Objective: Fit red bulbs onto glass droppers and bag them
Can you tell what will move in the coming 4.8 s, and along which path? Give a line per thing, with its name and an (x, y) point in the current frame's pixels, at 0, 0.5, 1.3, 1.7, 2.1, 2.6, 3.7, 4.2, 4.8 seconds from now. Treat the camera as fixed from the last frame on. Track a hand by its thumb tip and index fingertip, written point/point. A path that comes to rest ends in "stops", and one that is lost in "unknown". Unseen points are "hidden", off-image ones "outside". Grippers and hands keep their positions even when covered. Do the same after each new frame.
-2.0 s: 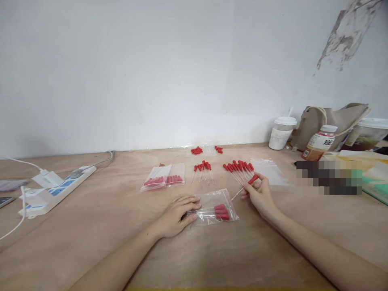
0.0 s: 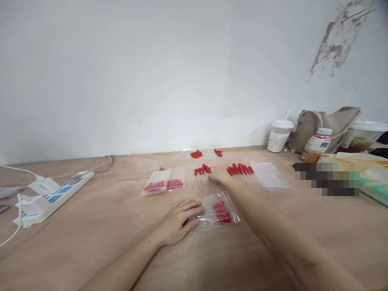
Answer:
clear zip bag: (215, 210) (214, 211) (214, 210) (214, 210) (212, 209) (215, 213) (175, 186) (171, 182) (170, 181)
glass dropper with red bulb: (210, 175) (229, 174) (236, 189) (223, 197) (210, 203) hidden hidden hidden hidden
left hand: (199, 221)/(206, 210) (198, 221)/(206, 210) (199, 220)/(206, 208) (198, 220)/(204, 203) (199, 220)/(205, 203) (197, 220)/(202, 201) (182, 180)/(179, 173) (172, 180)/(169, 173) (183, 202)/(186, 201)
right hand: (209, 176)/(211, 175) (227, 177)/(226, 172) (240, 181)/(242, 185) (231, 194)/(235, 191) (223, 197)/(219, 200) (223, 203)/(221, 204) (254, 176)/(255, 178) (266, 176)/(278, 176) (277, 163)/(279, 166)

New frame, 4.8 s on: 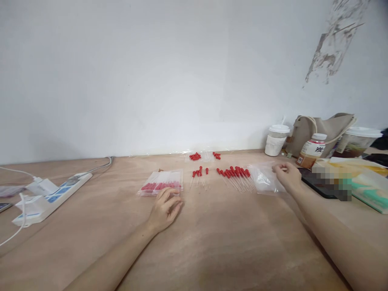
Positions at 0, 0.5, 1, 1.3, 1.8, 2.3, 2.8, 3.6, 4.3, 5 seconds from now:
clear zip bag: (267, 179) (204, 228) (187, 222) (188, 222) (196, 216) (199, 216) (197, 214) (205, 216) (208, 215) (210, 214)
glass dropper with red bulb: (207, 177) (207, 177) (207, 177) (208, 177) (234, 195) (230, 199) (216, 208) (212, 217) (209, 218) (209, 216)
left hand: (180, 203)/(183, 202) (191, 206)/(192, 195) (194, 225)/(201, 209) (192, 241)/(202, 221) (205, 235)/(212, 216) (206, 232)/(212, 214) (206, 229)/(211, 207) (197, 229)/(205, 212) (198, 229)/(206, 216) (198, 225)/(207, 217)
right hand: (273, 167)/(275, 169) (216, 203)/(217, 206) (211, 177)/(212, 175) (209, 178)/(210, 170) (235, 189)/(244, 183) (231, 191)/(239, 186) (227, 204)/(229, 201) (225, 216)/(226, 214) (225, 211)/(224, 214) (200, 167)/(202, 168)

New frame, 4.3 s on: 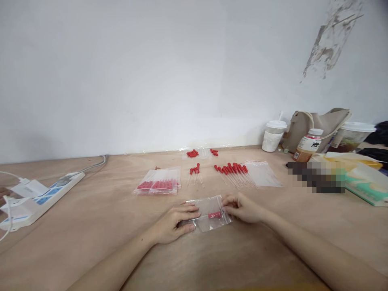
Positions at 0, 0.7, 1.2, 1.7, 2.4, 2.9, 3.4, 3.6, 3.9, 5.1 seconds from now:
glass dropper with red bulb: (199, 172) (199, 172) (234, 183) (233, 193) (208, 217) hidden hidden hidden hidden hidden
glass dropper with red bulb: hidden hidden hidden hidden hidden (199, 176) (202, 175) (215, 179) (227, 180) (207, 207)
left hand: (196, 227)/(204, 214) (195, 224)/(204, 215) (195, 224)/(204, 215) (195, 223)/(205, 215) (196, 224)/(204, 207) (198, 222)/(208, 214) (199, 223)/(209, 214) (199, 223)/(209, 213) (198, 223)/(209, 212) (198, 221)/(206, 205)
right hand: (223, 208)/(222, 211) (197, 164)/(200, 165) (235, 168)/(238, 165) (238, 185)/(242, 183) (223, 210)/(221, 207) (215, 185)/(217, 185) (202, 179)/(203, 177) (213, 180)/(213, 177) (224, 177)/(227, 165) (226, 201)/(221, 192)

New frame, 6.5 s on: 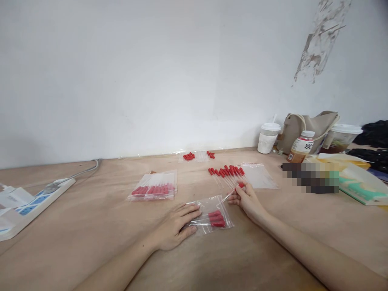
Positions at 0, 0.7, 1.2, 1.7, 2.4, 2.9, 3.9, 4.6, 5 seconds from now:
glass dropper with red bulb: (232, 193) (211, 207) (205, 210) (204, 208) (205, 210) hidden hidden hidden hidden
glass dropper with red bulb: hidden hidden hidden (220, 176) (245, 191) (234, 194) (206, 207) (205, 209) hidden
right hand: (234, 185)/(238, 184) (222, 201)/(222, 201) (224, 193)/(226, 193) (218, 179)/(215, 174) (241, 190)/(251, 176) (234, 189)/(242, 185) (223, 200)/(224, 199) (223, 201)/(223, 193) (223, 207)/(228, 207)

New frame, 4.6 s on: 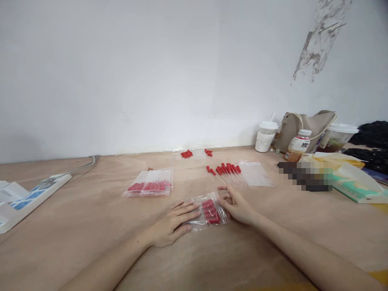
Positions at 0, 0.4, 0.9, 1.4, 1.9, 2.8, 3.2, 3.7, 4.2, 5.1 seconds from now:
clear zip bag: (204, 211) (207, 216) (200, 193) (184, 180) stops
clear zip bag: hidden hidden (255, 173) (250, 175) (196, 204) (190, 216) (199, 212) stops
glass dropper with red bulb: hidden hidden hidden hidden hidden (217, 176) (226, 175) (228, 193) (215, 207) (203, 210)
left hand: (191, 227)/(203, 213) (186, 215)/(201, 213) (201, 209)/(210, 199) (182, 192)/(190, 188) (188, 198)/(180, 175) (194, 239)/(200, 211) (200, 230)/(205, 208) (192, 232)/(200, 217) (191, 231)/(203, 218) (186, 221)/(192, 202)
right hand: (218, 198)/(218, 190) (219, 204)/(223, 204) (230, 191)/(230, 191) (249, 176)/(253, 180) (216, 202)/(212, 204) (218, 174)/(218, 174) (224, 174)/(224, 159) (227, 188)/(237, 183) (222, 209)/(227, 204) (217, 209)/(216, 207)

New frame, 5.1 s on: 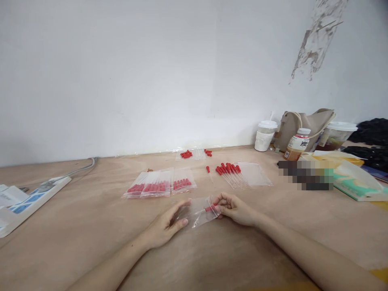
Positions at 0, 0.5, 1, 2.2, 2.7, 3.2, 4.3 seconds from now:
glass dropper with red bulb: (209, 175) (209, 175) (209, 175) (209, 209) (201, 211) stops
glass dropper with red bulb: hidden hidden hidden hidden hidden (224, 173) (231, 189)
left hand: (186, 222)/(192, 203) (187, 229)/(193, 221) (188, 229)/(198, 218) (188, 229)/(194, 207) (188, 229)/(197, 218) (189, 229)/(198, 215) (188, 227)/(201, 217)
right hand: (217, 209)/(216, 208) (221, 191)/(219, 191) (210, 176)/(210, 167) (218, 205)/(221, 201) (228, 184)/(228, 184) (221, 175)/(222, 177) (231, 185)/(238, 173)

